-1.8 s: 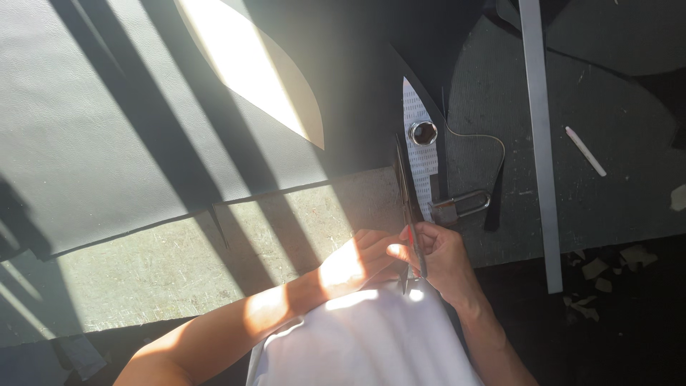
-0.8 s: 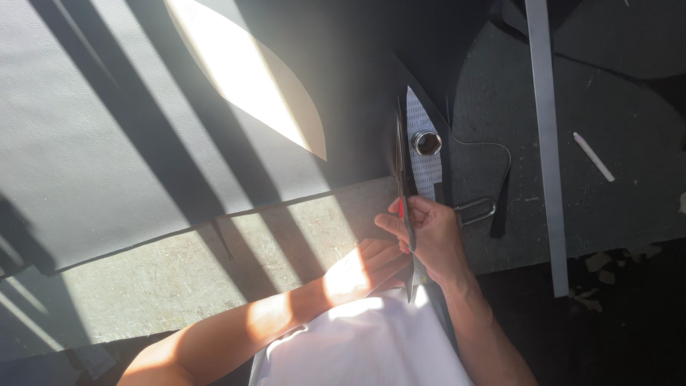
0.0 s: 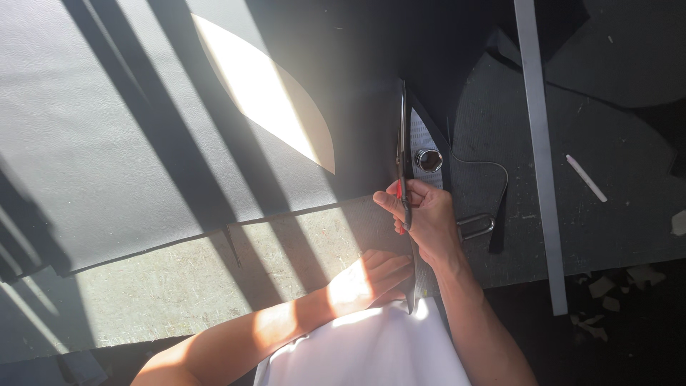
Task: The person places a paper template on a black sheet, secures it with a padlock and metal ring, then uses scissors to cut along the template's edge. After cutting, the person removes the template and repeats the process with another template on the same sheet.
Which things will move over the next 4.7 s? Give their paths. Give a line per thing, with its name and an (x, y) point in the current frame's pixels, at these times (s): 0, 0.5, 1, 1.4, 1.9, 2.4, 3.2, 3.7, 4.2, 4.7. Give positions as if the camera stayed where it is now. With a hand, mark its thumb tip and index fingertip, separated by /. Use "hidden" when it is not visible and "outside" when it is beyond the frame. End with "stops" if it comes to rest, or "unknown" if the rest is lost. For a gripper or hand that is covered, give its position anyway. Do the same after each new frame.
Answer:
red and black handled scissors: (404, 163) (470, 192) (520, 240) (437, 216) (617, 101) (676, 115) (671, 112) stops
leaf-shaped printed paper template: (427, 175) (427, 175) (427, 175) (427, 175) (427, 175) (427, 175) (391, 190) (376, 173) (353, 172) (375, 179)
silver padlock: (468, 226) (468, 226) (468, 226) (468, 226) (468, 226) (468, 226) (426, 241) (463, 221) (460, 202) (489, 150)
shiny metal socket ring: (429, 160) (429, 160) (429, 160) (429, 160) (429, 160) (403, 143) (505, 124) stops
white marking pen: (586, 178) (586, 178) (586, 178) (586, 178) (586, 178) (586, 178) (586, 178) (549, 188) (481, 215) (507, 160)
thin black leather offcut strip: (418, 277) (422, 270) (411, 274) (372, 283) outside hidden hidden hidden hidden hidden
left hand: (395, 301)/(411, 268) (406, 299)/(416, 278) (407, 287)/(407, 283) (373, 290)/(372, 282) (285, 329)/(259, 326) (425, 161)/(421, 138) (405, 241)/(373, 227) (399, 231)/(373, 218) (391, 236)/(373, 216) (378, 252)/(350, 237)
right hand: (379, 196)/(388, 195) (450, 233)/(459, 214) (533, 279)/(527, 255) (469, 242)/(460, 219) (599, 142)/(644, 94) (651, 151)/outside (432, 266)/(428, 237) (539, 204)/(550, 180) (466, 229)/(465, 206) (491, 173)/(484, 158)

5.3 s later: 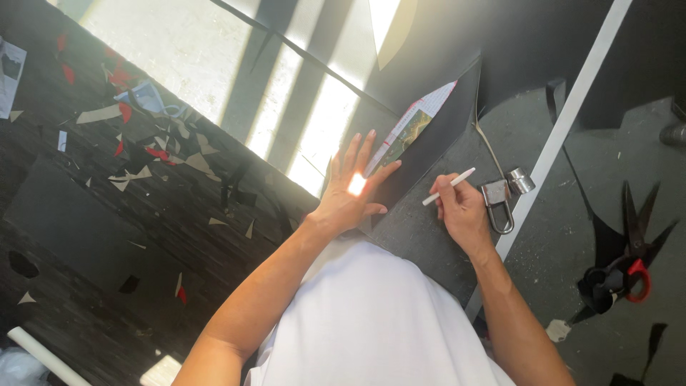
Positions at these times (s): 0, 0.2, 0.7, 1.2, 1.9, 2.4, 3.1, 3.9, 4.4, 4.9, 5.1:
leaf-shaped printed paper template: (405, 132) (404, 128) (401, 129) (403, 129) (407, 127) (417, 127) (432, 157) (540, 51) outside outside outside
leaf-shaped black leather piece: (427, 152) (424, 149) (423, 148) (427, 145) (428, 144) (437, 147) (452, 156) outside outside outside outside
white marking pen: (449, 187) (442, 187) (398, 189) (399, 188) (413, 189) (521, 174) (526, 368) outside (567, 370) (628, 382) outside
long metal ruler: (553, 145) (553, 145) (553, 145) (553, 145) (553, 145) (553, 145) (586, 170) outside outside outside outside
left hand: (383, 214)/(400, 163) (382, 214)/(399, 159) (378, 215)/(397, 156) (378, 214)/(399, 153) (380, 214)/(402, 153) (387, 215)/(407, 153) (385, 194)/(400, 174) outside outside outside outside
right hand: (440, 180)/(431, 195) (439, 179)/(430, 202) (401, 195)/(397, 181) (398, 195)/(391, 183) (411, 192)/(406, 182) (509, 193)/(510, 172) (502, 347)/(522, 352) (530, 360)/(526, 373) (538, 337)/(558, 347) (594, 352)/(620, 353) (646, 375)/(656, 368)

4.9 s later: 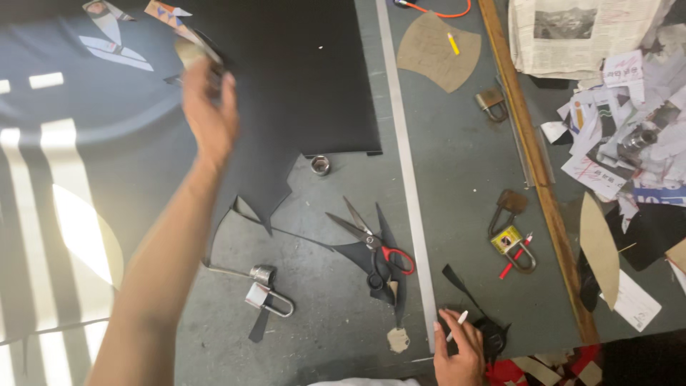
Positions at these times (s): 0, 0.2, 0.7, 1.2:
leaf-shaped printed paper template: (202, 48) (339, 160) (554, 238) (651, 118)
white marking pen: (457, 326) (474, 306) (594, 222) (646, 146)
left hand: (229, 76)/(208, 52) (346, 186)/(349, 165) (561, 262)/(578, 239) outside
right hand: (436, 326)/(443, 311) (453, 312)/(454, 301) (584, 219)/(571, 210) (617, 161)/(631, 143)

